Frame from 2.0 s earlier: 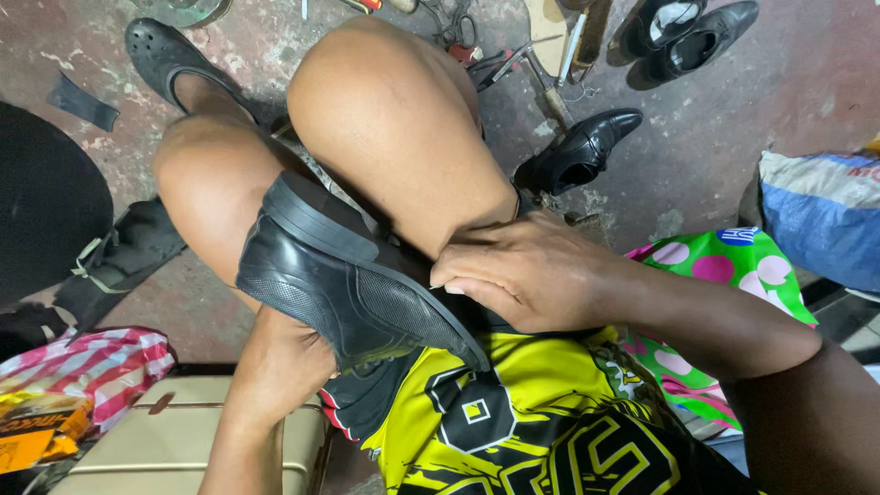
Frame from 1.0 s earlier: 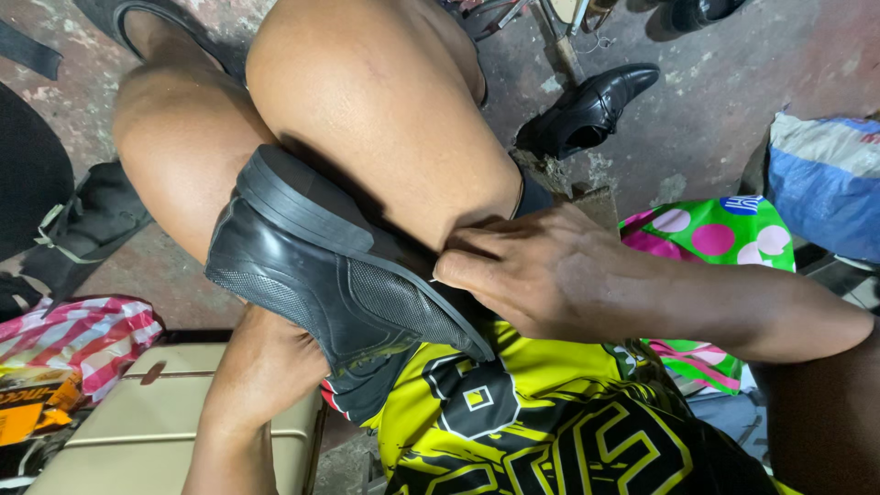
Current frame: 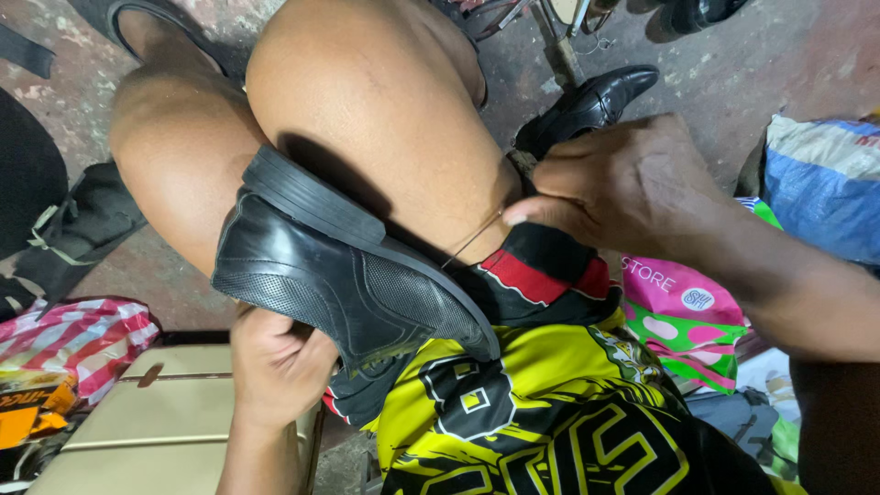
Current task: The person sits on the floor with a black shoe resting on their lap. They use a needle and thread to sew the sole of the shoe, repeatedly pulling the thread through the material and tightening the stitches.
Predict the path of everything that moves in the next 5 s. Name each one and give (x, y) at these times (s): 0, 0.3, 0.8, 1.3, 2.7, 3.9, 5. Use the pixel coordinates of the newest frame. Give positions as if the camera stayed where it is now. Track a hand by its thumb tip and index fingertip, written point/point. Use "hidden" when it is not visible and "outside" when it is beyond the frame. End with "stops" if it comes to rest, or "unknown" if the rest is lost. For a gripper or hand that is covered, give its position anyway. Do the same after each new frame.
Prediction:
black leather dress shoe: (344, 271) (300, 260) (300, 260) (300, 260) (300, 260) (353, 266) (352, 288)
stitching awl with wooden handle: (492, 223) (491, 257) (486, 290) (532, 291) (529, 245) (488, 280) (473, 212)
black sewing thread: (448, 261) (449, 262) (350, 279) (236, 298) (466, 237) (511, 195) (508, 173)
left hand: (345, 297)/(348, 282) (388, 361)/(360, 342) (395, 318)/(390, 305) (367, 337)/(361, 270) (300, 337)/(298, 324) (319, 319)/(319, 332) (349, 341)/(358, 289)
right hand: (511, 216)/(569, 197) (502, 273)/(561, 240) (458, 308)/(423, 280) (528, 324)/(529, 318) (523, 244)/(483, 209) (494, 342)/(457, 232) (440, 228)/(464, 254)

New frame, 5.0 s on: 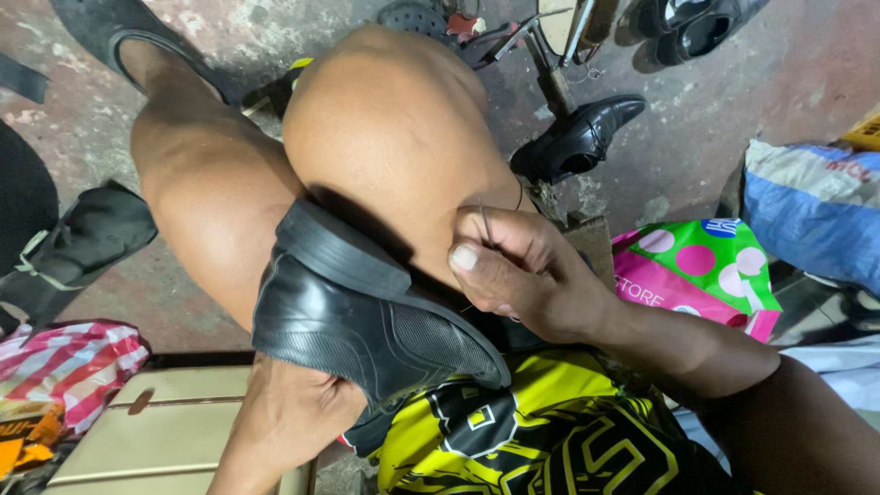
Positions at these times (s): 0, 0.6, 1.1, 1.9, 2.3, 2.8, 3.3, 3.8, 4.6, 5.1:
black leather dress shoe: (369, 313) (343, 306) (349, 325) (356, 301) (349, 292) (353, 281) (363, 293) (371, 292) (376, 315) (374, 297)
stitching awl with wooden handle: (490, 242) (458, 313) (433, 367) (438, 331) (424, 326) (475, 299) (490, 287) (491, 288) (458, 308) (487, 274)
black sewing thread: (517, 199) (470, 265) (248, 331) (248, 331) (248, 331) hidden hidden hidden hidden hidden
left hand: (364, 364)/(372, 312) (358, 348)/(356, 320) (352, 375)/(336, 310) (413, 369)/(379, 304) (424, 362)/(387, 301) (263, 329)/(272, 330) (326, 332)/(333, 310) (324, 321)/(342, 320) (391, 341)/(392, 308) (371, 339)/(381, 314)
right hand: (458, 258)/(480, 282) (549, 242)/(518, 242) (478, 371)/(440, 361) (484, 325)/(444, 321) (473, 335)/(435, 315) (454, 312)/(447, 302) (458, 308)/(448, 300) (468, 301)/(450, 296) (466, 313)/(451, 305) (454, 315)/(486, 293)

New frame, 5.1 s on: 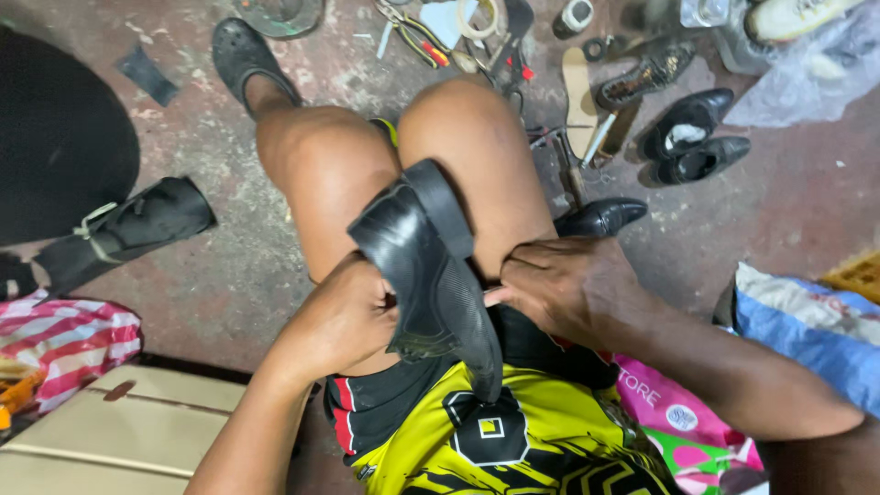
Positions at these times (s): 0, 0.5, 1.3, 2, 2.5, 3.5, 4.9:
black leather dress shoe: (429, 272) (434, 271) (413, 242) (413, 242) (413, 242) (413, 242) (414, 260)
stitching awl with wooden handle: (526, 275) (554, 252) (534, 300) (500, 307) (529, 292) (482, 253) (509, 289)
black sewing thread: hidden (494, 278) (344, 264) (398, 294) (396, 285) (470, 274) (534, 239)
left hand: (415, 311)/(429, 291) (425, 306)/(374, 305) (447, 306)/(442, 285) (392, 290)/(386, 248) (395, 281)/(387, 243) (512, 327)/(502, 203) (348, 303)/(307, 338)
right hand: (492, 304)/(524, 290) (546, 258)/(590, 257) (509, 311)/(491, 273) (484, 310)/(482, 291) (500, 310)/(485, 284) (516, 264)/(524, 259) (464, 334)/(467, 265)

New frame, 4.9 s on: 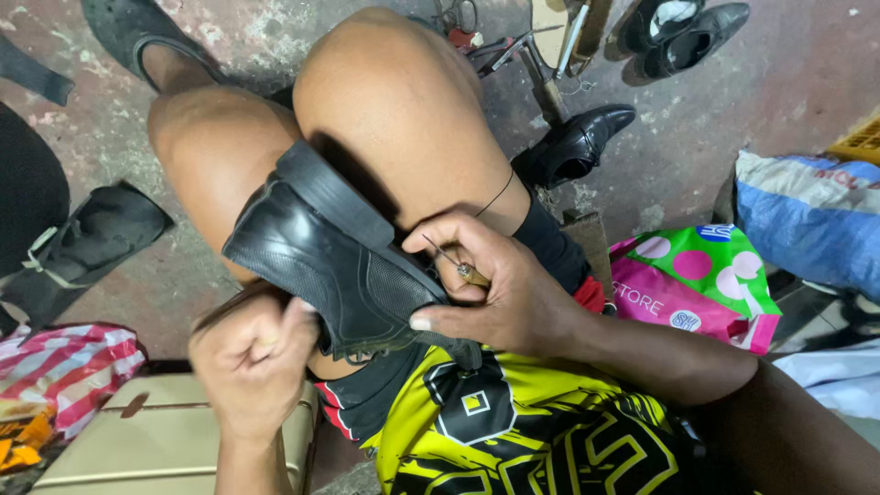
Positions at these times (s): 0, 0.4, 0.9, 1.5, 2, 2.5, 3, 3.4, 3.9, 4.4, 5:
black leather dress shoe: (344, 264) (341, 259) (354, 263) (354, 258) (358, 287) (344, 258) (337, 298) (340, 289) (340, 265) (350, 252) (357, 267)
stitching awl with wooden handle: (463, 268) (463, 269) (481, 280) (528, 172) (477, 217) (501, 241) (436, 329) (404, 334) (414, 291) (412, 285) (469, 265)
black sewing thread: (495, 197) (256, 296) (487, 212) (468, 223) (507, 179) (437, 254) (500, 210) (500, 210) (500, 210) (500, 210) (206, 341)
left hand: (302, 311)/(262, 359) (221, 321)/(211, 329) (333, 297)/(346, 276) (343, 318)/(352, 293) (351, 346)/(356, 271) (382, 319)/(355, 274) (329, 356)/(308, 270) (338, 345)/(319, 263) (384, 333)/(360, 265) (406, 325)/(380, 297) (104, 323)/(121, 331)
right hand: (423, 327)/(413, 251) (424, 326)/(411, 248) (489, 331)/(453, 230) (505, 179)/(503, 205) (436, 231)/(464, 244) (490, 200)/(466, 242) (493, 329)/(451, 314) (453, 338)/(413, 321) (464, 286)/(418, 279) (455, 296)/(412, 270) (441, 274)/(432, 267)

